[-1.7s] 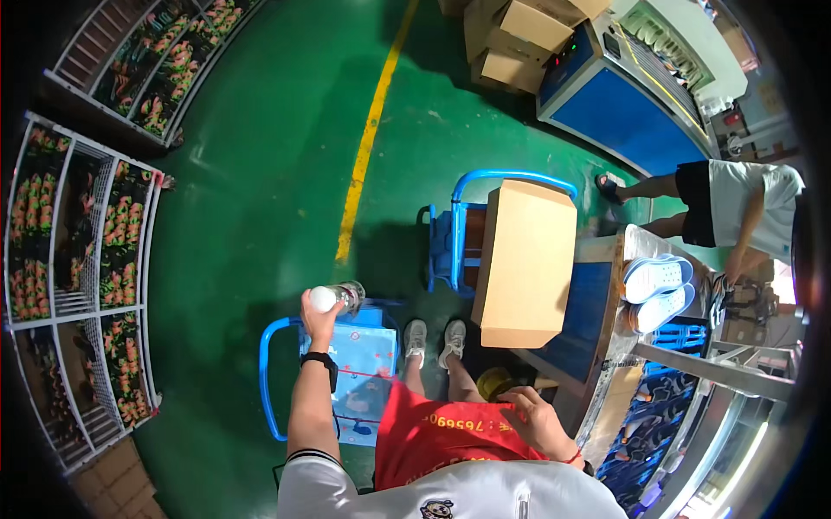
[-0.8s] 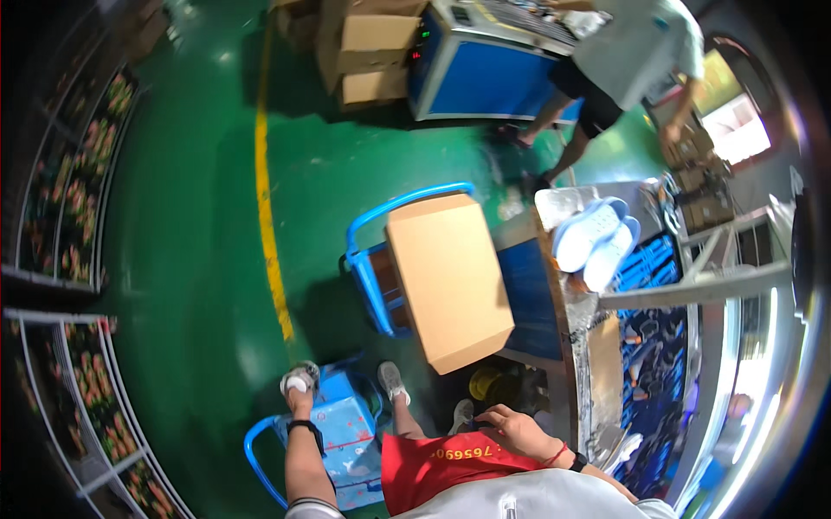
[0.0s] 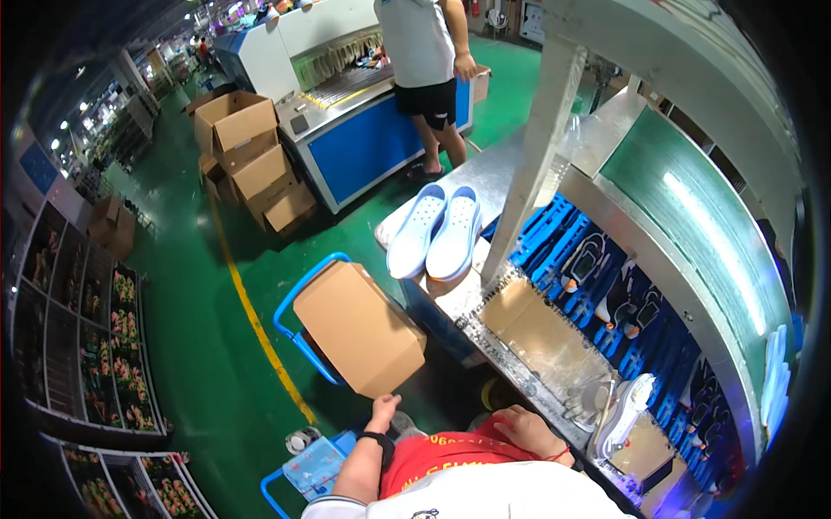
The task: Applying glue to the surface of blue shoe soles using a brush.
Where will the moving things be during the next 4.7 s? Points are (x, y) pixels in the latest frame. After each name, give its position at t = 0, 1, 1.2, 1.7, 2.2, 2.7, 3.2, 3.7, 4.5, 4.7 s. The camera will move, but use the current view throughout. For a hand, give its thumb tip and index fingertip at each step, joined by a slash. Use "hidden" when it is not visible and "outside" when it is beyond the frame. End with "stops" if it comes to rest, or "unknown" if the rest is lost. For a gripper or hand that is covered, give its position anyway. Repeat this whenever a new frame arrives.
wooden-handled glue brush: hidden hidden hidden hidden hidden (607, 411) (607, 411) (607, 411) (607, 411) (626, 412)
light blue shoe sole: (453, 234) (453, 234) (453, 234) (453, 234) (453, 234) (463, 271) (562, 366) stops
light blue shoe sole: (415, 234) (415, 234) (415, 234) (415, 234) (415, 234) (422, 254) (476, 325) (513, 298) (551, 306) (551, 306)
left hand: (399, 396)/(393, 397) (370, 382)/(363, 387) (373, 384)/(361, 392) (368, 376)/(357, 384) (391, 273)/(387, 278) (403, 298)/(405, 294) (428, 364)/(432, 354) (461, 313)/(456, 313) (522, 389)/(517, 366) (525, 391)/(521, 377)
right hand: (497, 429)/(496, 418) (415, 339)/(426, 334) (406, 342)/(413, 339) (403, 339)/(413, 332) (452, 293)/(451, 295) (454, 316)/(454, 318) (529, 410)/(525, 407) (567, 439)/(563, 440) (599, 431)/(605, 422) (608, 433)/(616, 427)

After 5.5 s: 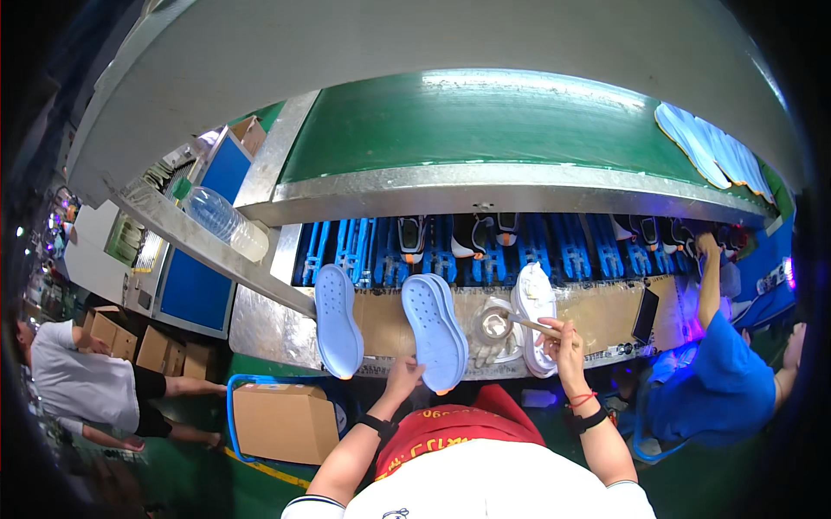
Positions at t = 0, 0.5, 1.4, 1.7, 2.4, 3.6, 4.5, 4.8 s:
wooden-handled glue brush: (535, 326) (531, 327) (530, 329) (530, 331) (538, 361) (545, 356) (557, 353) (553, 355)
light blue shoe sole: (432, 332) (424, 333) (371, 315) (390, 300) (422, 257) (436, 252) (446, 248) (451, 247)
left hand: (422, 364)/(416, 364) (416, 382)/(410, 360) (409, 379)/(391, 342) (422, 365)/(404, 331) (448, 336)/(428, 304) (456, 337)/(436, 303) (465, 335)/(447, 300) (468, 335)/(449, 301)
right hand: (567, 320)/(542, 329) (550, 314)/(531, 324) (523, 325)/(518, 325) (526, 328)/(521, 330) (546, 354)/(532, 350) (550, 349)/(538, 349) (562, 346)/(551, 344) (565, 346)/(555, 344)

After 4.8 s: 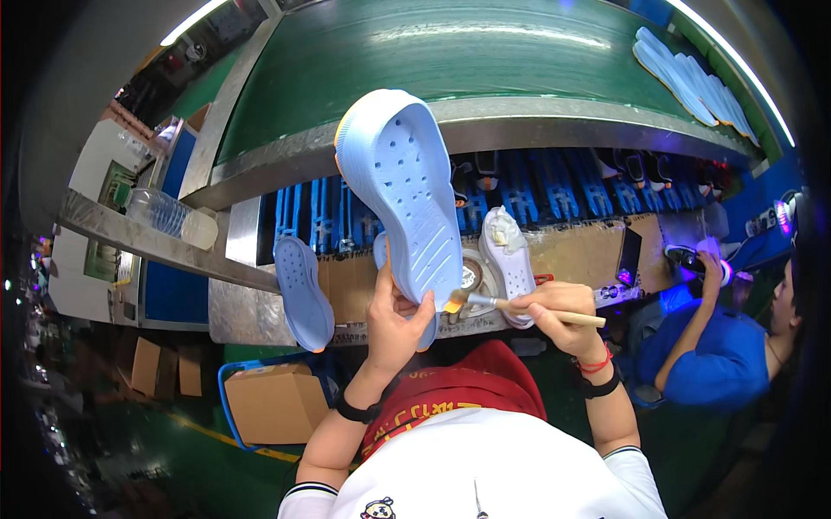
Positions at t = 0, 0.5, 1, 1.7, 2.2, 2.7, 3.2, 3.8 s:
wooden-handled glue brush: (530, 309) (620, 299) (663, 336) (502, 287) (498, 284) (502, 284) (505, 324) (500, 324)
light blue shoe sole: (403, 199) (479, 189) (637, 52) stops
light blue shoe sole: (303, 293) (303, 293) (303, 293) (306, 287) (296, 289) (311, 294) (363, 229) (364, 223)
left hand: (430, 294)/(405, 258) (498, 276)/(473, 234) (648, 108)/(608, 72) (336, 333)/(283, 323) (310, 335)/(269, 325) (344, 348)/(335, 323) (402, 307)/(384, 284) (407, 305)/(388, 283)
right hand: (540, 300)/(528, 298) (632, 299)/(614, 288) (674, 340)/(660, 327) (499, 291)/(495, 286) (488, 282)/(485, 279) (503, 284)/(499, 282) (510, 320)/(496, 315) (502, 319)/(489, 317)

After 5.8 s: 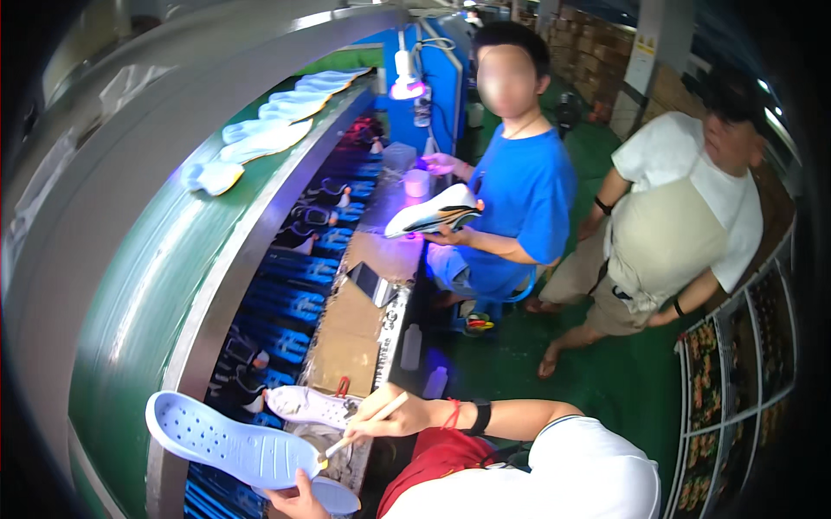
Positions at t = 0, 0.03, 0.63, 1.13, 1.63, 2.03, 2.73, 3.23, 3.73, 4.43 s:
wooden-handled glue brush: (366, 423) (366, 423) (351, 426) (352, 433) (350, 428) (395, 345) (383, 394) (347, 438) (325, 439) (326, 436)
light blue shoe sole: (234, 444) (235, 446) (224, 443) (225, 444) (228, 441) (250, 375) (207, 200) stops
light blue shoe sole: (332, 497) (332, 497) (332, 497) (332, 497) (332, 497) (332, 497) (332, 497) (332, 497) (302, 498) outside
left hand: (302, 470)/(269, 466) (303, 471)/(267, 467) (296, 470)/(265, 466) (297, 472)/(263, 467) (302, 473)/(260, 469) (295, 419)/(263, 411) (290, 457)/(242, 449) (336, 516)/(330, 518) (340, 509)/(329, 513) outside
right hand: (359, 432)/(349, 435) (360, 428)/(351, 432) (351, 418)/(341, 425) (351, 429)/(345, 436) (349, 423)/(343, 429) (408, 333)/(388, 343) (387, 383)/(373, 389) (345, 436)/(335, 443) (325, 442)/(324, 441) (322, 440)/(321, 439)

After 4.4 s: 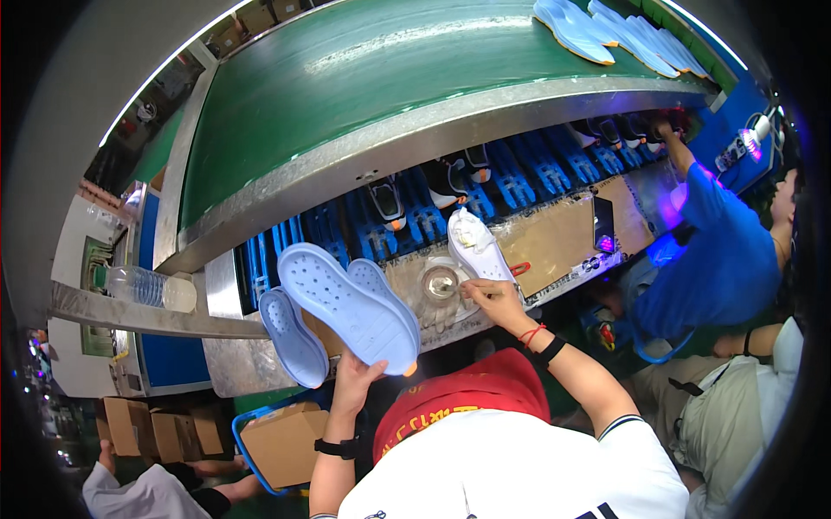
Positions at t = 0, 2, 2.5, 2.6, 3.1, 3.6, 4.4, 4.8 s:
wooden-handled glue brush: (474, 288) (493, 325) (488, 340) (491, 333) (524, 313) (624, 301) (527, 304) (515, 308)
light blue shoe sole: (348, 309) (338, 256) (341, 256) (343, 255) (378, 231) (523, 34) (539, 22) (539, 22)
left hand: (383, 360)/(370, 336) (393, 330)/(370, 305) (394, 328)/(369, 302) (396, 330)/(372, 304) (413, 315)/(388, 283) (530, 29)/(522, 41) (344, 303)/(309, 293) (352, 319)/(324, 297)
right hand: (469, 288)/(466, 286) (494, 325)/(482, 328) (492, 335)/(480, 337) (497, 328)/(485, 331) (529, 310)/(518, 309) (637, 304)/(620, 293) (531, 301)/(512, 298) (520, 304)/(502, 301)

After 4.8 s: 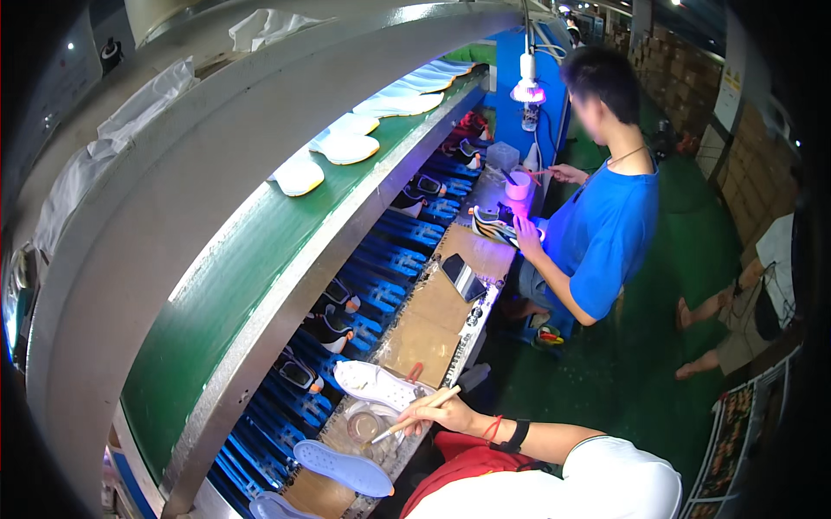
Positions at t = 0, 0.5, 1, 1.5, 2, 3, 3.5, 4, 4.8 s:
wooden-handled glue brush: (413, 416) (421, 416) (408, 436) (403, 436) (407, 431) (403, 434) (427, 398) (506, 347) (382, 413)
light blue shoe sole: (279, 509) (291, 473) (263, 444) (261, 440) (267, 436) (270, 434) (283, 411) (307, 209) (288, 196)
left hand: (319, 490)/(289, 485) (353, 506)/(323, 491) (341, 474)/(316, 466) (339, 472)/(316, 465) (342, 472)/(319, 464) (344, 471)/(320, 463) (350, 454)/(323, 443) (307, 224)/(274, 239) (377, 494)/(375, 491)
right hand: (414, 411)/(400, 418) (424, 409)/(409, 418) (407, 431)/(399, 436) (400, 434)/(395, 440) (405, 426)/(402, 433) (403, 429)/(398, 435) (435, 385)/(427, 395) (522, 334)/(505, 343) (377, 416)/(378, 415)

